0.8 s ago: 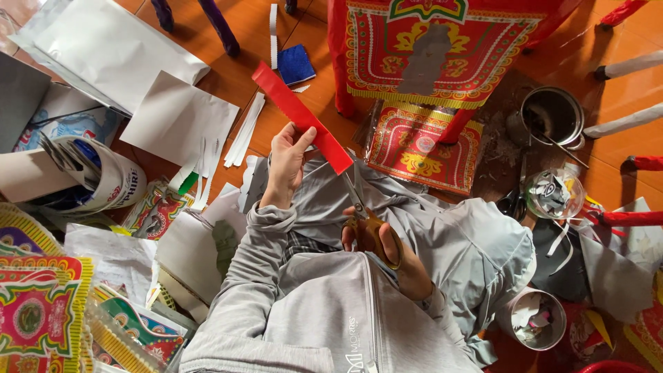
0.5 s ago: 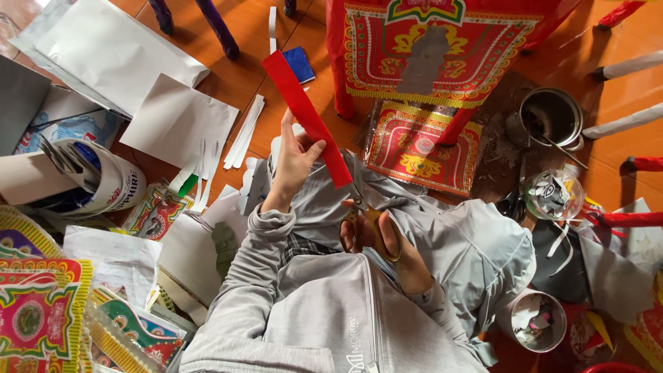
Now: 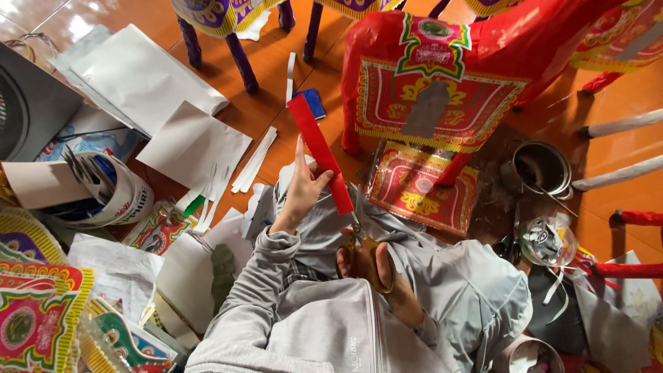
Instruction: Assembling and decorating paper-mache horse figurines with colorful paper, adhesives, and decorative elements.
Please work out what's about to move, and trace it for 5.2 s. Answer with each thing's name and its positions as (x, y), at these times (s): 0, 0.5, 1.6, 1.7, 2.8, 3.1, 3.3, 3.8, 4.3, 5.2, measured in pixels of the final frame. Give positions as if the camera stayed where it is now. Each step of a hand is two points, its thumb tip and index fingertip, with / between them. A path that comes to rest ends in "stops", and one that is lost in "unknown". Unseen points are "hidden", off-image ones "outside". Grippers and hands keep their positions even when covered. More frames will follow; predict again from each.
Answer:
red paper strip: (321, 154) (326, 162) (345, 182) (346, 182) (352, 209) (356, 218) (356, 220) (360, 235) (359, 231) (382, 236)
gold-handled scissors: (359, 237) (359, 239) (367, 236) (367, 232) (367, 238) (369, 229) (370, 234) (370, 228) (370, 222) (448, 216)
left hand: (331, 172)/(299, 135) (333, 177)/(303, 139) (352, 204)/(357, 185) (352, 205)/(358, 188) (350, 200)/(357, 195) (356, 213)/(363, 208) (351, 200)/(360, 188) (353, 195)/(358, 192) (358, 204)/(363, 202) (376, 243)/(382, 242)
right hand: (385, 236)/(345, 233) (382, 240)/(346, 246) (386, 234)/(355, 259) (383, 232)/(360, 259) (380, 234)/(352, 249) (383, 231)/(356, 235) (381, 236)/(354, 238) (384, 240)/(349, 235) (383, 237)/(361, 229) (419, 220)/(437, 204)

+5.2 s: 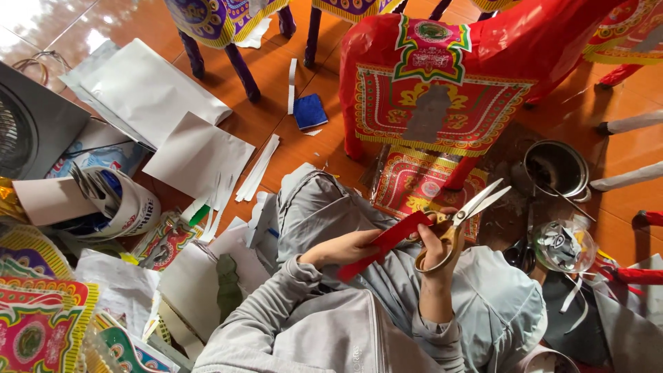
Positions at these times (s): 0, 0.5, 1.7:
red paper strip: (386, 242) (393, 229) (322, 174)
gold-handled scissors: (453, 222) (461, 220) (352, 241)
left hand: (380, 250)/(387, 248) (377, 243)/(384, 249) (312, 155)/(325, 151)
right hand: (423, 226)/(441, 210) (437, 216)/(456, 207) (341, 248)/(342, 239)

